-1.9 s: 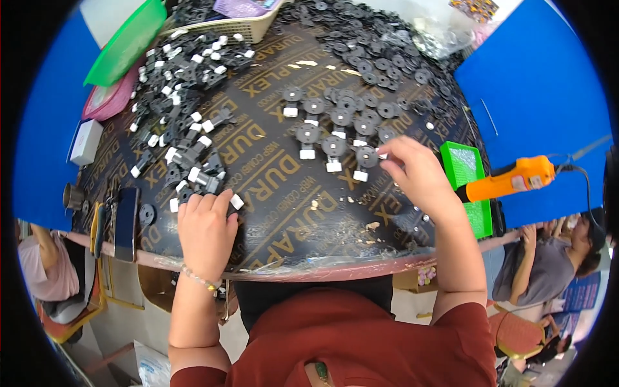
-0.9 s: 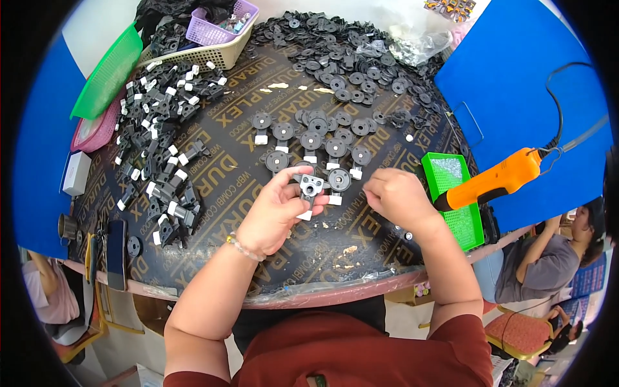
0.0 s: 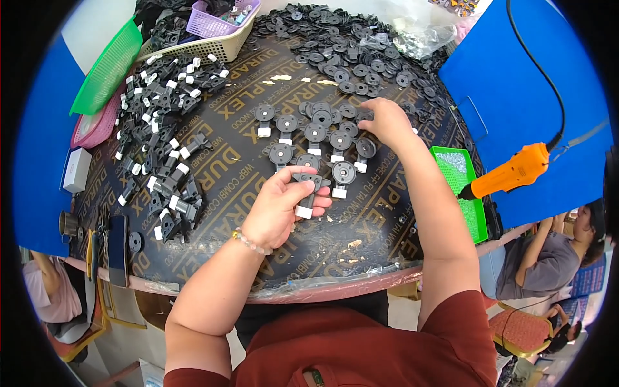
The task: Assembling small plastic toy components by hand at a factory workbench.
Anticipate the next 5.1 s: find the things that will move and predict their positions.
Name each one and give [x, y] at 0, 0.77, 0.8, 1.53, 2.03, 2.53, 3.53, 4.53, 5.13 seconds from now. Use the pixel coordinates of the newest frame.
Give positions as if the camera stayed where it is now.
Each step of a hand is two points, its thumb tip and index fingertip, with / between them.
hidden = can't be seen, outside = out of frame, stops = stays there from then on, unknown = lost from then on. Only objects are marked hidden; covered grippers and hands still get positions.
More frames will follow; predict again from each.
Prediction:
black bracket with white tip: [308, 191] [300, 173] [301, 172] [307, 184] [275, 193] [245, 157] [258, 152] stops
black bracket with white tip: hidden hidden hidden [185, 208] [185, 208] [193, 191] [307, 165] [308, 173] [319, 191]
black plastic disc: [365, 114] [392, 170] [392, 171] [307, 170] [275, 177] [246, 145] [257, 144] stops
small metal bearing: [310, 177] [299, 169] [300, 168] hidden hidden hidden hidden hidden hidden
left hand: [311, 182]/[316, 172] [282, 167]/[296, 152] [283, 167]/[297, 152] [291, 172]/[306, 152] [259, 182]/[274, 155] [187, 217]/[198, 201] [308, 169]/[302, 141] [302, 175]/[305, 151] [317, 195]/[324, 170]
right hand: [365, 121]/[365, 106] [393, 176]/[390, 158] [394, 178]/[390, 158] [310, 188]/[304, 157] [286, 195]/[261, 160] [250, 156]/[242, 131] outside [406, 217]/[404, 214] [357, 183]/[360, 170]

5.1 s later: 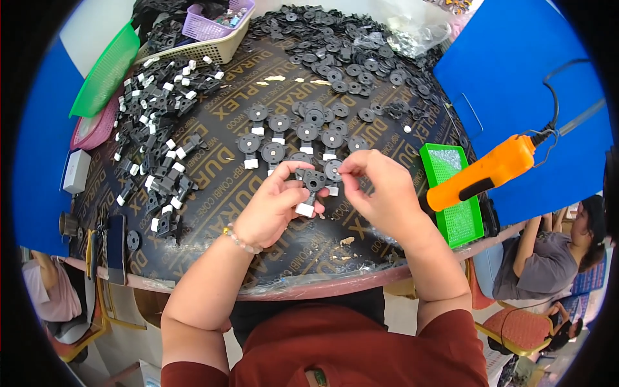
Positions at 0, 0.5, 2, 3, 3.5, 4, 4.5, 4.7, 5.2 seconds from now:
black bracket with white tip: [309, 189] [307, 184] [315, 193] [301, 170] [287, 160] [295, 171] [305, 190] [304, 190] [270, 115]
black plastic disc: [367, 114] [367, 114] [367, 114] [369, 114] [373, 111] [314, 147] [310, 179] [310, 178] [269, 104]
small metal bearing: [339, 172] [312, 179] [320, 187] [299, 164] [285, 153] [295, 165] hidden hidden hidden
left hand: [308, 192]/[315, 168] [310, 187]/[315, 166] [318, 196]/[324, 173] [288, 159]/[299, 150] [272, 153]/[285, 142] [282, 158]/[296, 151] [296, 169]/[314, 166] [297, 164]/[316, 161] [282, 168]/[239, 121]
right hand: [347, 180]/[349, 167] [324, 190]/[319, 177] [329, 196]/[325, 180] [369, 119]/[374, 114] [367, 113]/[376, 111] [326, 158]/[318, 116] [324, 192]/[313, 152] [323, 191]/[308, 155] [273, 116]/[261, 82]

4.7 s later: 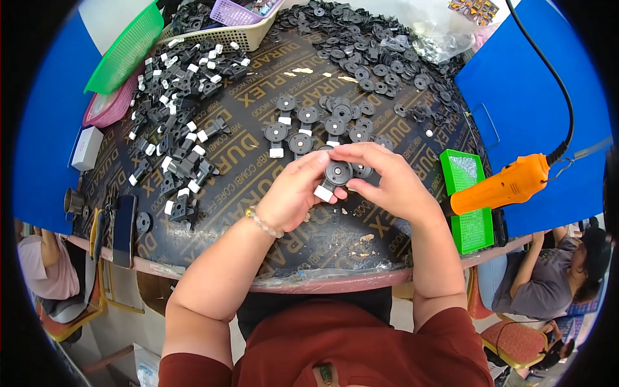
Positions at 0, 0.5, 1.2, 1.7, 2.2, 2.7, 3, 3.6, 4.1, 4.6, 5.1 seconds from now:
black bracket with white tip: [330, 184] [294, 106] [277, 111] [269, 113] stops
black bracket with white tip: [214, 129] [214, 129] [214, 129] [321, 132] [331, 167] [337, 178] [335, 177] [322, 170] [319, 161] [321, 164] [309, 153]
black plastic disc: [338, 172] [302, 95] [281, 101] [269, 105] stops
black plastic disc: hidden hidden hidden hidden [370, 109] [370, 109] [370, 109] [367, 109] [334, 143] [321, 151] [310, 139]
left hand: [326, 157]/[344, 157] [314, 159]/[275, 108] [347, 190]/[348, 148] [305, 154]/[320, 117] [331, 181]/[330, 146] [337, 190]/[335, 158] [340, 187]/[338, 157] [322, 161]/[326, 155] [308, 152]/[317, 141] [308, 151]/[321, 138] [298, 143]/[309, 125]
right hand: [350, 187]/[339, 149] [306, 107]/[298, 72] [244, 120]/[228, 96] [319, 142]/[313, 124] [410, 204]/[408, 202] [389, 184]/[391, 181] [351, 180]/[348, 171] [372, 116]/[366, 106] [336, 157]/[334, 129] [324, 169]/[319, 139] [311, 156]/[309, 126]

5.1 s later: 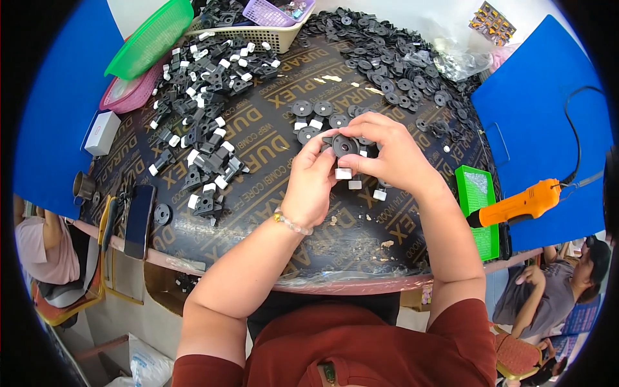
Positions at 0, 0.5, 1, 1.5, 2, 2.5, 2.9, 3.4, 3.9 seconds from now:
black bracket with white tip: [344, 160] [325, 108] [303, 123] [285, 137] stops
black bracket with white tip: hidden hidden hidden hidden [376, 186] [365, 178] [364, 177] [365, 182] [368, 188]
black plastic disc: [344, 146] [327, 102] [305, 115] [285, 128] stops
left hand: [331, 149]/[342, 132] [359, 179]/[357, 135] [383, 213]/[401, 190] [358, 174]/[367, 141] [369, 181]/[374, 158] [359, 179]/[370, 150] [361, 183]/[363, 153] [363, 190]/[366, 160] [368, 197]/[371, 166]
right hand: [346, 162]/[345, 133] [316, 114]/[318, 86] [271, 149]/[263, 125] [317, 179]/[313, 157] [429, 218]/[431, 215] [445, 221]/[445, 219] [435, 234]/[437, 233] [429, 216]/[434, 210] [430, 213]/[436, 211]

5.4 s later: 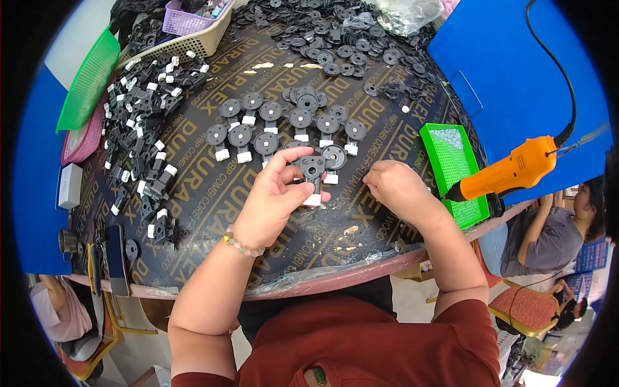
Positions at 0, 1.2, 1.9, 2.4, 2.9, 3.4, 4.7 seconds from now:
black bracket with white tip: [311, 176] [318, 188] [299, 177] [294, 165] [285, 154] [287, 158] [213, 111]
black plastic disc: hidden [320, 95] [320, 95] [319, 84] [317, 77] [275, 144] [203, 105]
small metal bearing: hidden [324, 183] [306, 168] [294, 159] [285, 147] hidden hidden
left hand: [311, 188]/[313, 152] [320, 199]/[320, 165] [300, 168]/[304, 156] [284, 157]/[292, 141] [276, 147]/[280, 135] [276, 148]/[278, 133] [303, 181]/[287, 136]
right hand: [373, 186]/[374, 187] [335, 181]/[334, 179] [327, 100]/[318, 79] [325, 93]/[317, 78] [327, 85]/[323, 77] [300, 162]/[294, 142] [215, 119]/[195, 103]

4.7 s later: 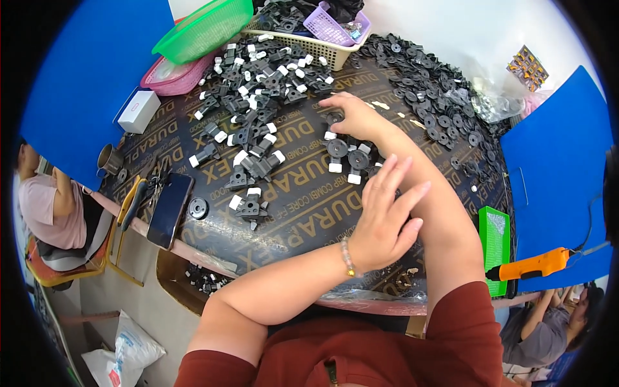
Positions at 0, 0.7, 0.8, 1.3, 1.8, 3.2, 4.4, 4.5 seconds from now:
black bracket with white tip: [270, 163] [382, 168] [398, 191] [389, 204] [387, 206] [392, 209] [393, 197] [393, 198]
black plastic disc: hidden hidden hidden hidden hidden [418, 145] [417, 191] [418, 192]
small metal bearing: hidden hidden hidden hidden [455, 229] hidden [400, 193] [400, 195]
left hand: [414, 219]/[425, 184] [400, 187]/[376, 147] [408, 201]/[402, 173] [401, 208]/[402, 184] [397, 206]/[404, 187] [402, 204]/[405, 195] [393, 189]/[401, 181] [393, 190]/[401, 181]
right hand: [330, 131]/[317, 107] [393, 188]/[394, 166] [407, 217]/[409, 192] [450, 245]/[451, 245] [457, 238]/[458, 232] [421, 150]/[419, 140] [414, 203]/[418, 199] [412, 204]/[417, 201]

